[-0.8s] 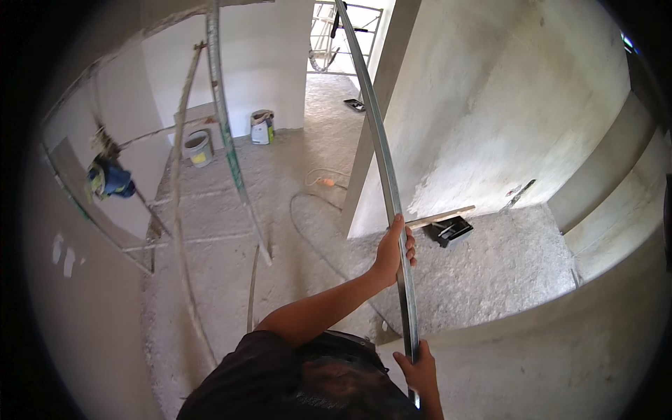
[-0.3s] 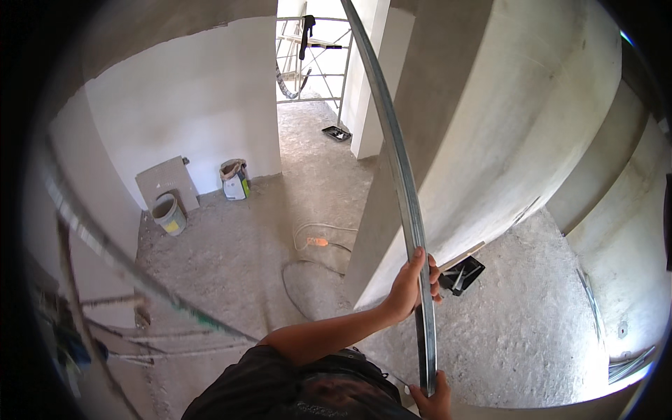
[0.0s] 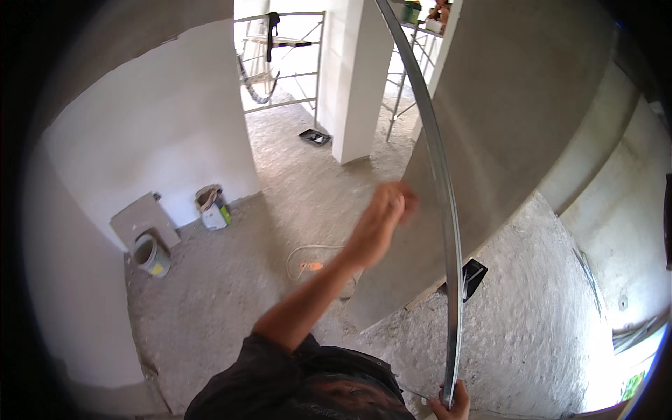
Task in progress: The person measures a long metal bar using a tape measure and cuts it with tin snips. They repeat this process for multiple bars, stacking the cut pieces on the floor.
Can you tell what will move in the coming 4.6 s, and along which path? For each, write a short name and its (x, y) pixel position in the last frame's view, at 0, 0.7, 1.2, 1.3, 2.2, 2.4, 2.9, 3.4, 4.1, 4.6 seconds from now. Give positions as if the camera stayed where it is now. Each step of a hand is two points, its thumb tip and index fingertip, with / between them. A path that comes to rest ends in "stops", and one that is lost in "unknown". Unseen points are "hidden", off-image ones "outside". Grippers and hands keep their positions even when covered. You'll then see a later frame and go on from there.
long silver metal bar: (452, 231) (449, 118) (444, 128) (430, 131) (391, 166) (386, 166) (386, 137) (395, 117) (405, 94) (405, 73)
left hand: (399, 196)/(412, 192) (438, 33)/(430, 45) (451, 23)/(443, 35) (446, 29)/(436, 39) (399, 91)/(394, 93) (339, 163)/(340, 161) (205, 269)/(205, 277) (249, 218)/(244, 222) (415, 2)/outside (391, 93)/(391, 98)
right hand: (431, 402)/(445, 385) (410, 351)/(424, 335) (406, 278)/(416, 280) (401, 243)/(409, 248) (363, 231)/(363, 239) (366, 197)/(365, 207) (378, 162)/(377, 171) (389, 131)/(389, 139) (397, 107)/(400, 113) (396, 90)/(400, 97)

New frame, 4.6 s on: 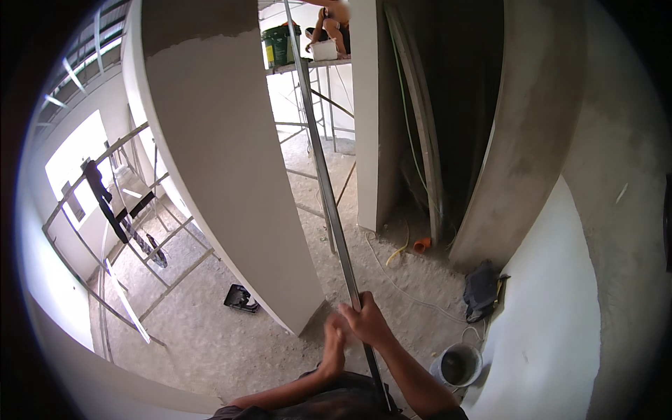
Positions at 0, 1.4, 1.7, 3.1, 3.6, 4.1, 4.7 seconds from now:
long silver metal bar: (336, 226) (332, 164) (403, 95) hidden hidden outside outside
left hand: (338, 330)/(337, 314) (309, 72)/(325, 78) (320, 50)/(346, 54) (345, 220)/(340, 220) (366, 180)/(379, 179) (332, 145)/(345, 141) (334, 182)/(345, 171)
right hand: (341, 305)/(355, 303) outside outside/(596, 396) unknown

